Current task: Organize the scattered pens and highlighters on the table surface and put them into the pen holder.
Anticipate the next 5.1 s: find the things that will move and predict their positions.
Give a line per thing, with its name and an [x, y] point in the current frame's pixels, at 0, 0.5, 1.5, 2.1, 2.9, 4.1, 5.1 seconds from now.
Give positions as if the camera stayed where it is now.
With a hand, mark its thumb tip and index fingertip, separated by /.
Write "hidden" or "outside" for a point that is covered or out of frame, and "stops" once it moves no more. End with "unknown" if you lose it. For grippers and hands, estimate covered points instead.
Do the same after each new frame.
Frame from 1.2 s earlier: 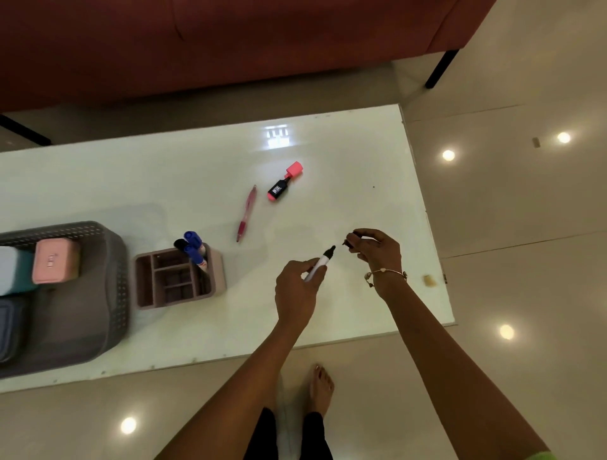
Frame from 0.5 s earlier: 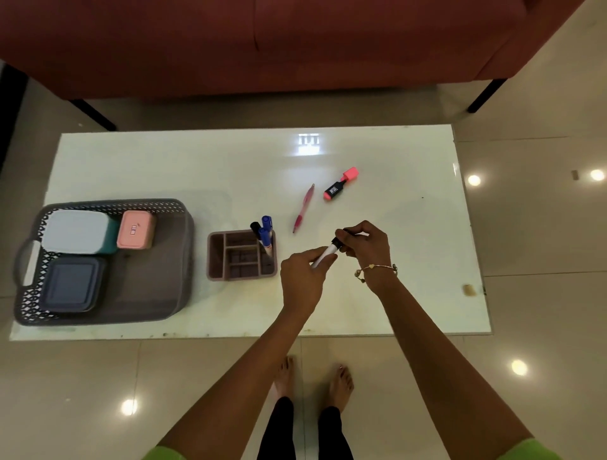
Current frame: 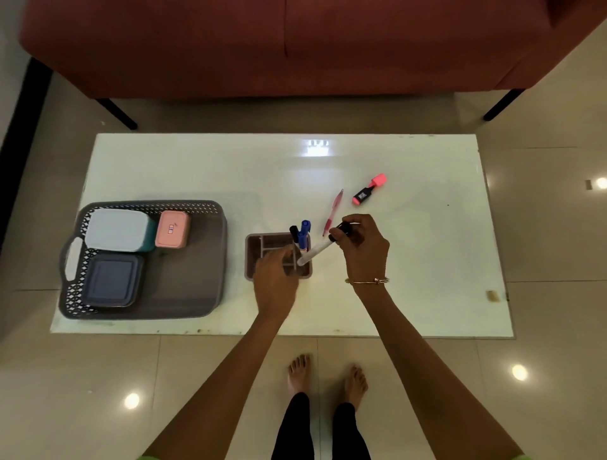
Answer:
white marker with black tip: [321, 247] [281, 249] [288, 250] stops
black marker cap: [340, 230] [282, 246] [293, 246] stops
black and pink highlighter: [363, 194] [363, 194] [365, 193] [364, 212] [318, 245] [279, 257] [279, 257]
pink highlighter cap: [379, 180] [379, 180] [375, 182] [393, 197] [334, 230] [280, 255] [280, 255]
pink ballpoint pen: [333, 212] [333, 212] [333, 212] [333, 212] [333, 212] [333, 212] [347, 204]
left hand: [295, 269]/[295, 252] [250, 257]/[252, 247] [367, 214]/[362, 207] [369, 213]/[363, 203] [329, 260]/[312, 234] [268, 262]/[270, 253] [251, 240]/[255, 231]
right hand: [333, 230]/[343, 223] [278, 248]/[279, 241] [386, 188]/[375, 172] [391, 194]/[391, 185] [328, 228]/[332, 218] [301, 237]/[300, 229] [341, 202]/[342, 199]

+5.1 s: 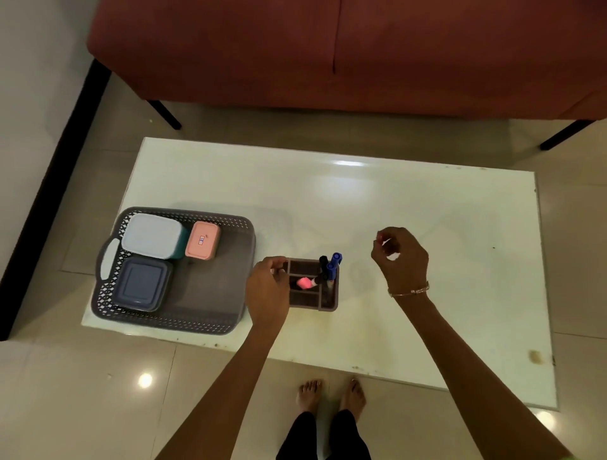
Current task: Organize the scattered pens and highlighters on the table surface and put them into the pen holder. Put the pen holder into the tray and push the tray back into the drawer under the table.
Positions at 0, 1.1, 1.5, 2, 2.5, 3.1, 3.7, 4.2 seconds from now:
white marker with black tip: [317, 281] [317, 281] [309, 285] [218, 282] [196, 293] [185, 292] [194, 300] [145, 426]
black marker cap: [322, 277] [322, 277] [315, 282] [219, 278] [195, 291] [183, 290] [192, 300] [139, 432]
black and pink highlighter: [303, 284] [303, 284] [298, 287] [212, 281] [193, 294] [186, 293] [194, 299] [150, 413]
pink highlighter cap: [304, 283] [304, 283] [300, 286] [211, 283] [192, 293] [183, 293] [191, 300] [145, 418]
pink ballpoint pen: [383, 242] [320, 292] [315, 294] [226, 290] [203, 300] [191, 300] [199, 310] [154, 434]
brown compartment pen holder: [305, 284] [305, 284] [299, 288] [206, 287] [187, 295] [178, 294] [187, 301] [137, 425]
grey perforated plastic tray: [176, 270] [176, 270] [176, 270] [176, 270] [176, 270] [176, 268] [183, 273] [139, 373]
left hand: [279, 269]/[283, 259] [267, 277]/[264, 273] [266, 279]/[268, 287] [166, 277]/[166, 277] [156, 287]/[157, 292] [94, 244]/[93, 242] [91, 264]/[93, 264] [21, 375]/[23, 373]
right hand: [378, 241]/[380, 238] [337, 291]/[346, 288] [331, 291]/[335, 289] [242, 286]/[249, 285] [215, 295]/[224, 295] [224, 268]/[240, 266] [239, 282]/[247, 279] [199, 403]/[212, 395]

